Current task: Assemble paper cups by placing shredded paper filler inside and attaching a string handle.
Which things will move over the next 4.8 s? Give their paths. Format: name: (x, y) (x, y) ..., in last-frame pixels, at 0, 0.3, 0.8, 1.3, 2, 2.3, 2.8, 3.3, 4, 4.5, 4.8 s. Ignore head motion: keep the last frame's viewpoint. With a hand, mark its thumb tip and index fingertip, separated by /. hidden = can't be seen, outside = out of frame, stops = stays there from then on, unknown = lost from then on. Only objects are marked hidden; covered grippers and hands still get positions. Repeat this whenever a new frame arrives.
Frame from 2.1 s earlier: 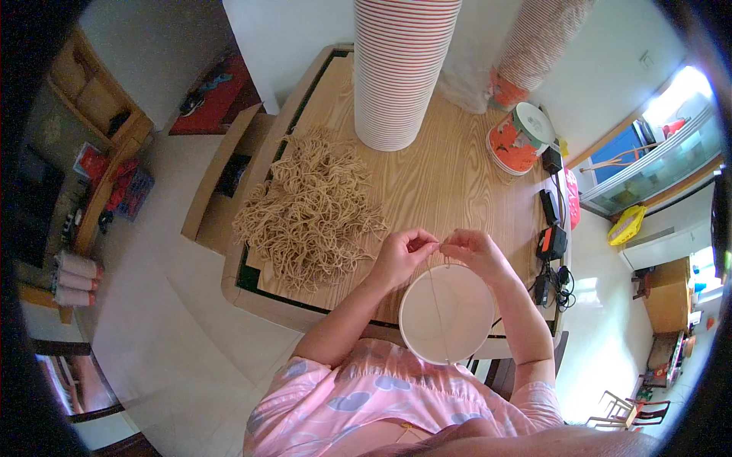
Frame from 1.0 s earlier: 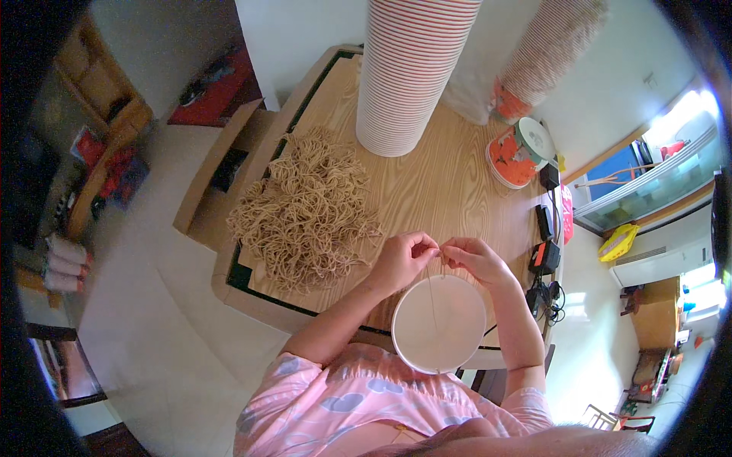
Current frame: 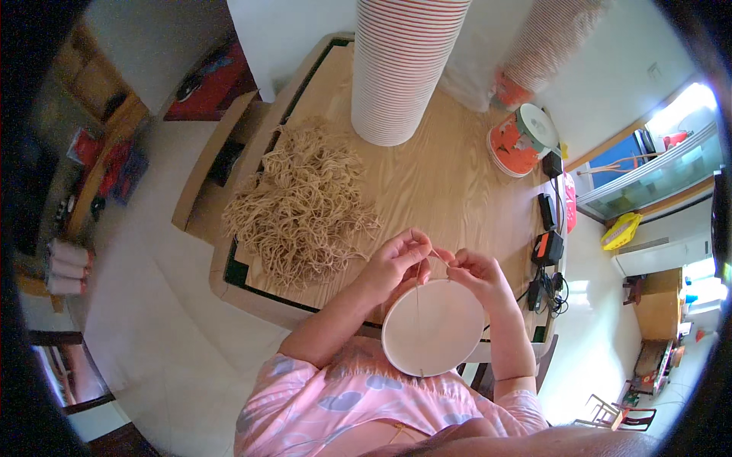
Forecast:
tan string handle: (417, 304) (420, 316) (450, 276) (403, 327) (406, 331) (402, 334) (395, 337) (393, 337) (392, 338) stops
left hand: (428, 243)/(430, 246) (438, 256)/(438, 257) (446, 259)/(445, 256) (431, 283)/(435, 274) (432, 309)/(429, 304) (433, 310)/(431, 304) (433, 310)/(436, 304) (435, 311)/(435, 305) (426, 310)/(428, 302) (429, 308)/(427, 301) (431, 306)/(427, 299)
right hand: (447, 272)/(446, 275) (447, 275)/(441, 280) (457, 276)/(456, 279) (449, 306)/(455, 301) (442, 343)/(444, 332) (443, 339)/(446, 324) stops

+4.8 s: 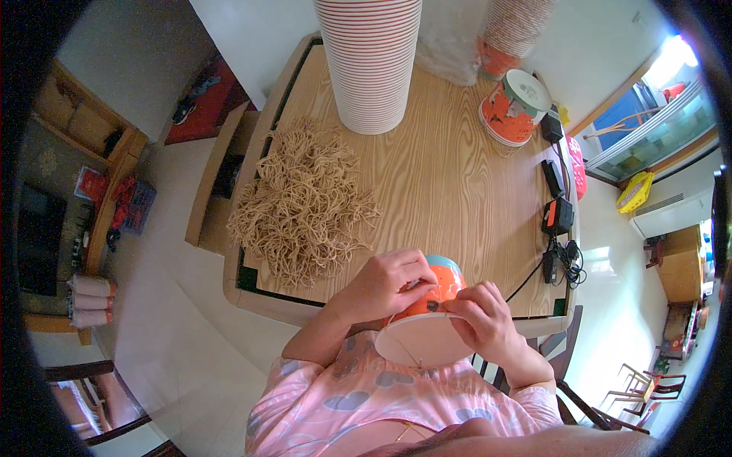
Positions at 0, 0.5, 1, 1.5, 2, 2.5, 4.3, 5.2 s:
orange and green paper cup: (428, 311) (427, 312) (427, 310) (430, 315) (430, 312) (429, 313) (426, 256) (427, 253)
tan string handle: (390, 323) (392, 322) (397, 327) (405, 333) (409, 332) (411, 334) (458, 266) (441, 238)
left hand: (432, 289)/(427, 282) (435, 285)/(428, 278) (434, 286)/(432, 281) (440, 286)/(439, 281) (440, 285)/(439, 283) (439, 290)/(438, 285) (441, 298)/(449, 284) (439, 315)/(450, 303)
right hand: (452, 320)/(446, 307) (452, 322)/(444, 309) (451, 315)/(452, 304) (447, 293)/(441, 284) (445, 291)/(440, 284) (446, 293)/(443, 287) (460, 286)/(462, 275) (486, 238)/(488, 232)

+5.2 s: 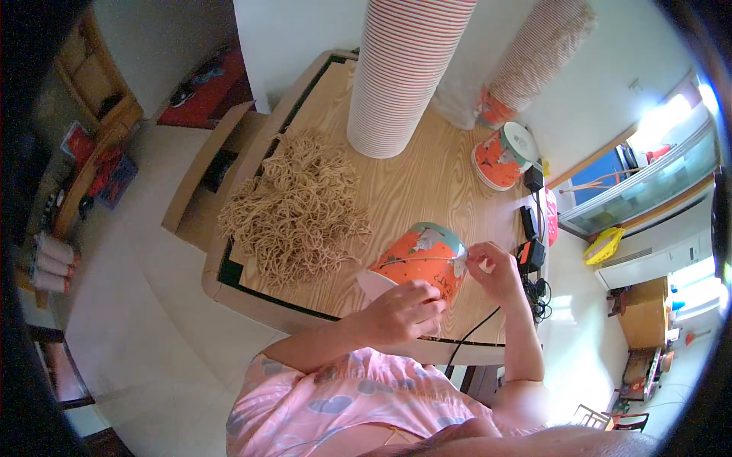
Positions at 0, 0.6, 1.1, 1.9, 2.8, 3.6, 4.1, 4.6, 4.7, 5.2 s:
orange and green paper cup: (417, 270) (449, 254) (503, 189) (533, 135) (518, 145) (509, 150) stops
tan string handle: (429, 259) (479, 266) (523, 216) (554, 158) (541, 162) hidden hidden hidden hidden hidden
left hand: (425, 326)/(437, 315) (433, 317)/(449, 306) (440, 259)/(444, 246) (489, 207)/(491, 187) (489, 206)/(489, 184) (488, 207)/(486, 186) (487, 205)/(484, 186) (490, 206)/(489, 187) (489, 207)/(490, 188) (470, 164)/(467, 161)
right hand: (470, 264)/(472, 258) (507, 259)/(505, 248) (554, 213)/(552, 205) (571, 157)/(571, 152) (554, 161)/(553, 155) (544, 166)/(541, 160) (529, 162)/(533, 157) stops

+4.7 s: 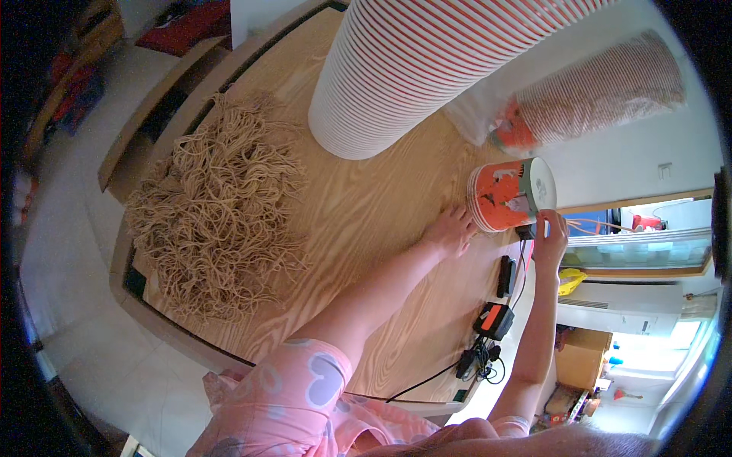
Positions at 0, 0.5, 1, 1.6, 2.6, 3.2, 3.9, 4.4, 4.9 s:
left hand: (467, 246)/(475, 224) (461, 187)/(459, 181) (465, 184)/(463, 182) (466, 190)/(465, 184) (464, 188)/(464, 185) (464, 195)/(465, 190) unknown
right hand: (541, 216)/(543, 216) (538, 215)/(540, 216) (540, 216)/(541, 216) (541, 218)/(542, 217) (540, 215)/(541, 212) (537, 212)/(539, 213) (584, 132)/(593, 114) unknown

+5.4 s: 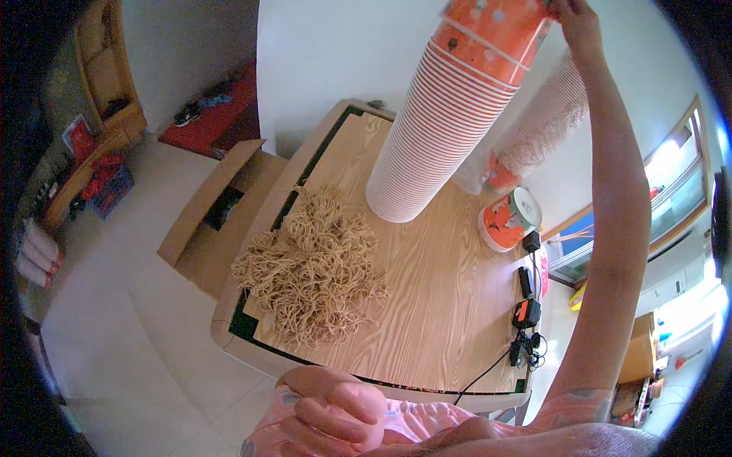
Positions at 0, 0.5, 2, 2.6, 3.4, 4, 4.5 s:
orange and green paper cup: (501, 21) (607, 139) (445, 328) stops
tan string handle: hidden hidden hidden hidden (322, 252) (412, 387) (407, 362)
left hand: outside (345, 409)/(320, 369) (341, 300)/(339, 297) (336, 257)/(332, 256) (321, 239)/(319, 239) (406, 382)/(410, 376) (374, 355)/(383, 340)
right hand: outside (647, 207)/(646, 189) (505, 360)/(497, 362) (483, 370)/(476, 373) (469, 379)/(467, 380) (421, 395)/(423, 380) (439, 384)/(442, 380)

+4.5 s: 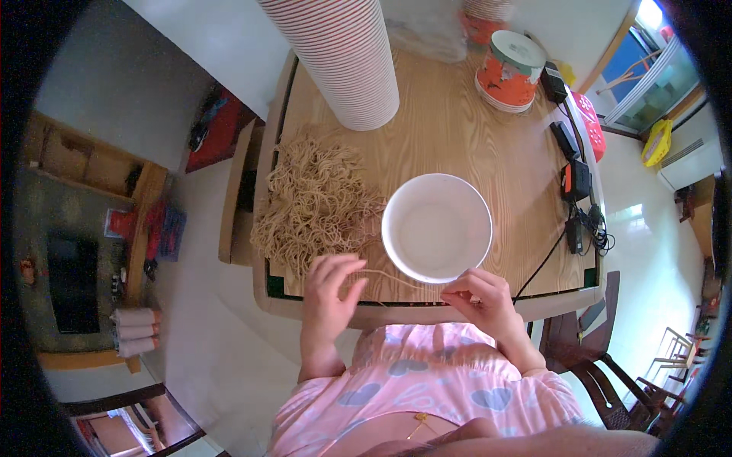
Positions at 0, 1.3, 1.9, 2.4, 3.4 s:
orange and green paper cup: (437, 227) (437, 227) (420, 252) (416, 254) (419, 259)
tan string handle: (398, 280) (418, 288) (442, 218) (447, 217) (449, 212)
left hand: (363, 280)/(361, 262) (422, 295)/(425, 289) (436, 220)/(435, 214) (441, 220)/(440, 218) (437, 212)/(434, 204)
right hand: (448, 299)/(449, 294) (433, 293)/(450, 287) (461, 225)/(454, 204) (463, 231)/(462, 208) (460, 206)/(461, 206)

